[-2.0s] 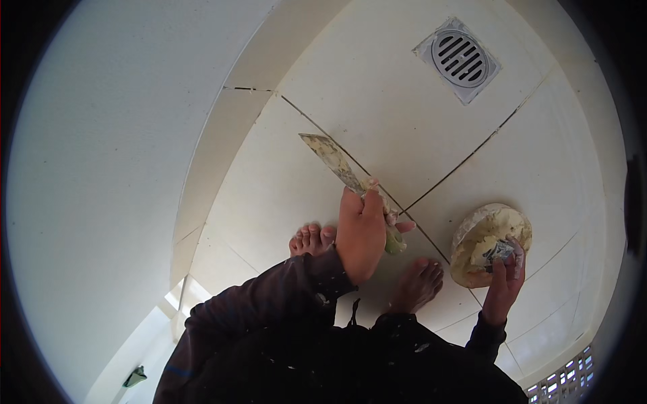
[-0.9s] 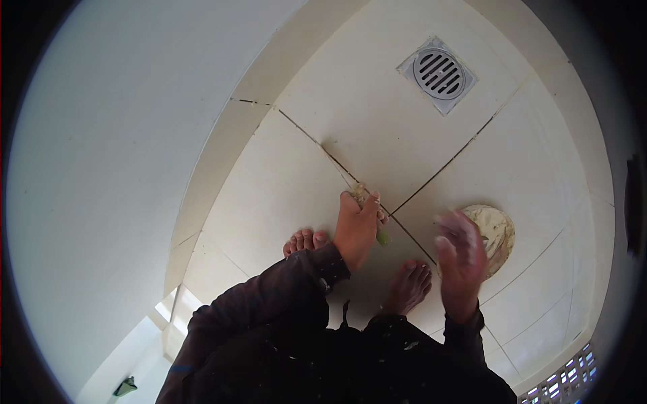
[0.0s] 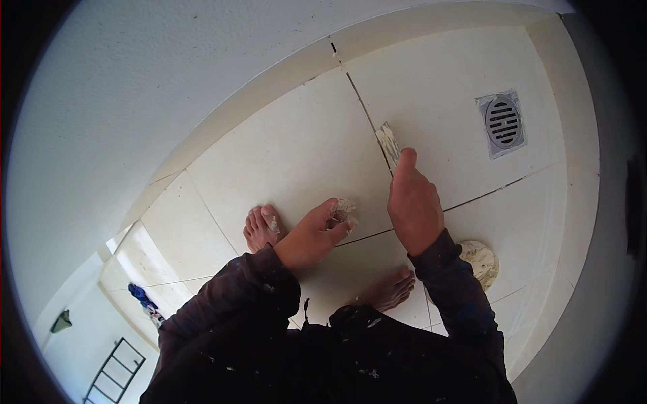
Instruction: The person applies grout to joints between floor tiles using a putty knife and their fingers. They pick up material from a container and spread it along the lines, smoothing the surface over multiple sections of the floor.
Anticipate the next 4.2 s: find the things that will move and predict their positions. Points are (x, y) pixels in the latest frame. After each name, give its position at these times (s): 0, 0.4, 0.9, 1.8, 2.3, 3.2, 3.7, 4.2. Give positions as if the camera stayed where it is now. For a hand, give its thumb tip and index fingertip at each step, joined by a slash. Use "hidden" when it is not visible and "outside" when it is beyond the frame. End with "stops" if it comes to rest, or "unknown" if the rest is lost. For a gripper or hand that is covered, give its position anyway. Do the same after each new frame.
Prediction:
putty knife with green handle: (395, 162) (393, 167) (426, 176) (405, 201) (406, 204) (412, 230) (410, 230) (401, 186)
left hand: (352, 224)/(349, 216) (350, 217)/(356, 205) (339, 216)/(342, 205) (345, 217)/(342, 196) (336, 216)/(332, 197) (344, 214)/(341, 197) (342, 207)/(340, 190) (339, 206)/(337, 190)
right hand: (399, 175)/(406, 165) (397, 185)/(402, 172) (420, 185)/(431, 173) (408, 219)/(409, 203) (406, 223)/(409, 212) (410, 249)/(415, 241) (409, 251)/(414, 243) (403, 217)/(407, 209)

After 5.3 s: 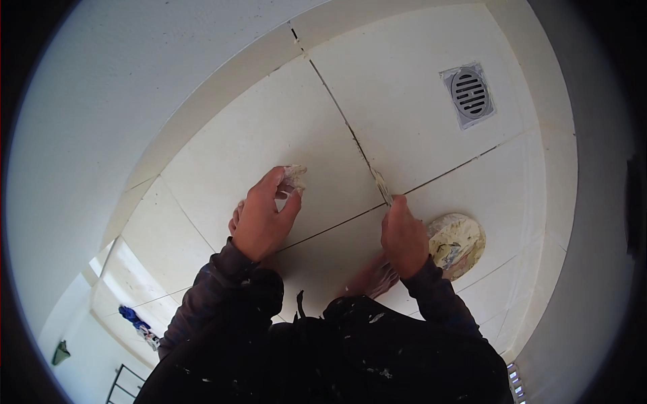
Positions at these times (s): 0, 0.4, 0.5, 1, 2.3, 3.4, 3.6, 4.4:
putty knife with green handle: (389, 201) (382, 142) (363, 128) (339, 94) (448, 264) (447, 256) stops
small blue-gray grout scraper: (450, 251) (450, 251) (450, 251) (450, 251) (450, 251) (486, 241) (500, 162) (398, 180)
left hand: (299, 196)/(296, 179) (301, 203)/(292, 188) (302, 205)/(294, 190) (304, 202)/(297, 184) (359, 170)/(372, 144) (331, 169)/(340, 140) (302, 178)/(308, 146) (298, 182)/(306, 148)
right hand: (385, 209)/(391, 200) (376, 157)/(385, 148) (364, 144)/(372, 134) (351, 121)/(355, 111) (434, 262)/(442, 257) (503, 255)/(508, 248) (520, 184)/(525, 176) (426, 204)/(431, 190)

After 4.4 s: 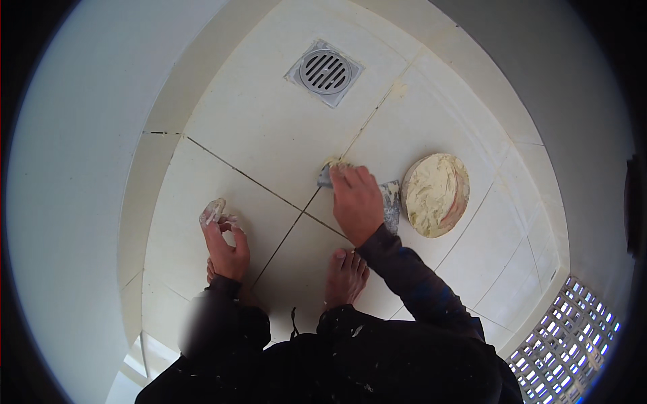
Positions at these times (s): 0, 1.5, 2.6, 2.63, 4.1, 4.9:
small blue-gray grout scraper: (331, 175) (355, 153) (415, 107) (420, 92) (330, 214) (340, 192)
left hand: (231, 230)/(220, 204) (226, 233)/(215, 207) (224, 232)/(211, 208) (224, 233)/(212, 209) (221, 230)/(207, 207) (216, 234)/(203, 212)
right hand: (338, 190)/(335, 176) (364, 148)/(359, 134) (416, 115)/(409, 99) (419, 100)/(415, 84) (336, 215)/(322, 202) (341, 211)/(322, 198)

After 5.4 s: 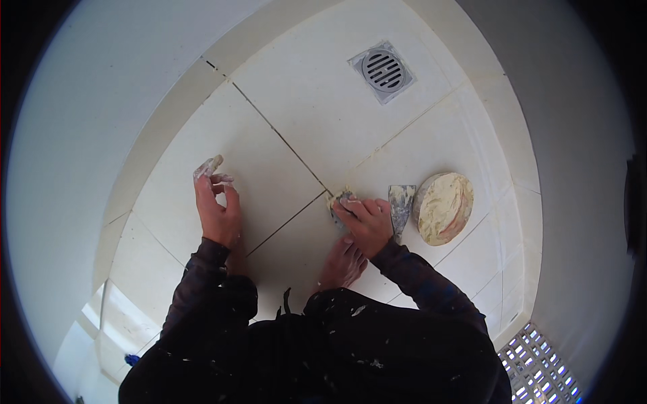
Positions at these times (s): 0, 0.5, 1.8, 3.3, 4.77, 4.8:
small blue-gray grout scraper: (342, 208) (391, 146) (473, 104) (302, 166) (280, 143) (272, 125)
left hand: (227, 190)/(218, 163) (229, 189)/(222, 162) (222, 190)/(212, 162) (199, 218)/(185, 194) (199, 219)/(186, 194) unknown
right hand: (351, 224)/(339, 203) (398, 157)/(395, 142) (468, 108)/(471, 100) (321, 180)/(306, 167) (311, 169)/(291, 156) (304, 151)/(284, 139)

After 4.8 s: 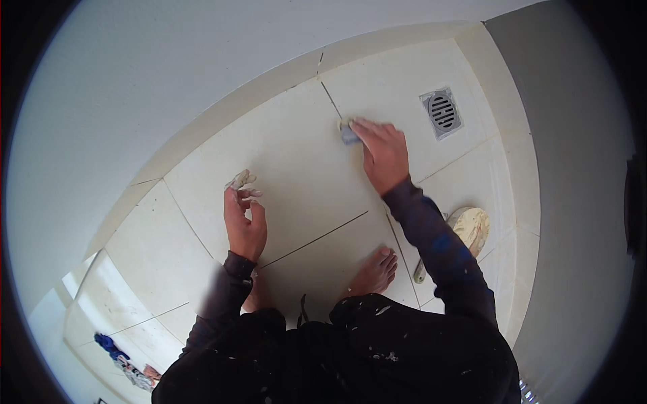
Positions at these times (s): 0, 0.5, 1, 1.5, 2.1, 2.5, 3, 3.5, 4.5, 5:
small blue-gray grout scraper: (350, 132) (353, 121) (345, 150) (362, 178) (378, 210) (327, 95) (321, 88) (300, 123) (320, 80) (312, 79)
right hand: (372, 163)/(359, 147) (370, 140)/(359, 124) (363, 155)/(348, 143) (380, 186)/(365, 173) (392, 208)/(380, 197) (341, 108)/(332, 95) (336, 103)/(327, 89) (317, 127)/(312, 116) (316, 75)/(318, 75) (303, 89)/(316, 77)

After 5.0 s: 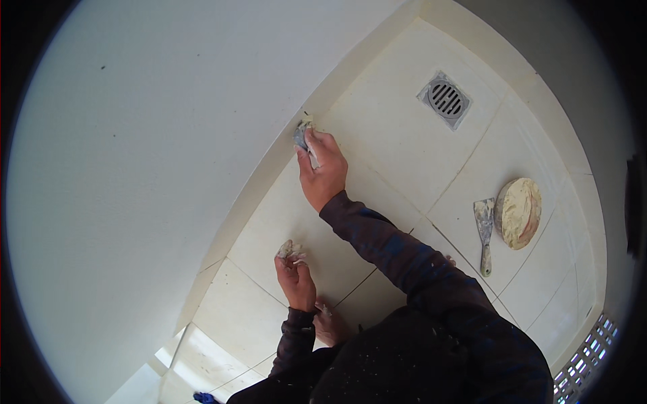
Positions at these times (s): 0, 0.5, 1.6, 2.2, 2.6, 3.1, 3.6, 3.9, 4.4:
small blue-gray grout scraper: (304, 134) (320, 136) (338, 189) (394, 181) (401, 184) (406, 185) (406, 187) (410, 186) (362, 173)
left hand: (301, 265)/(289, 242) (296, 262)/(282, 240) (322, 205)/(330, 188) (312, 154)/(314, 146) (306, 143)/(308, 136) (305, 141)/(306, 130) (297, 133)/(299, 116) (300, 155)/(302, 135) (328, 175)/(335, 152)
right hand: (301, 148)/(307, 131) (321, 133)/(320, 133) (352, 206)/(350, 186) (396, 194)/(397, 178) (405, 198)/(406, 180) (412, 199)/(413, 181) (411, 200)/(413, 183) (414, 198)/(415, 183) (379, 167)/(362, 163)

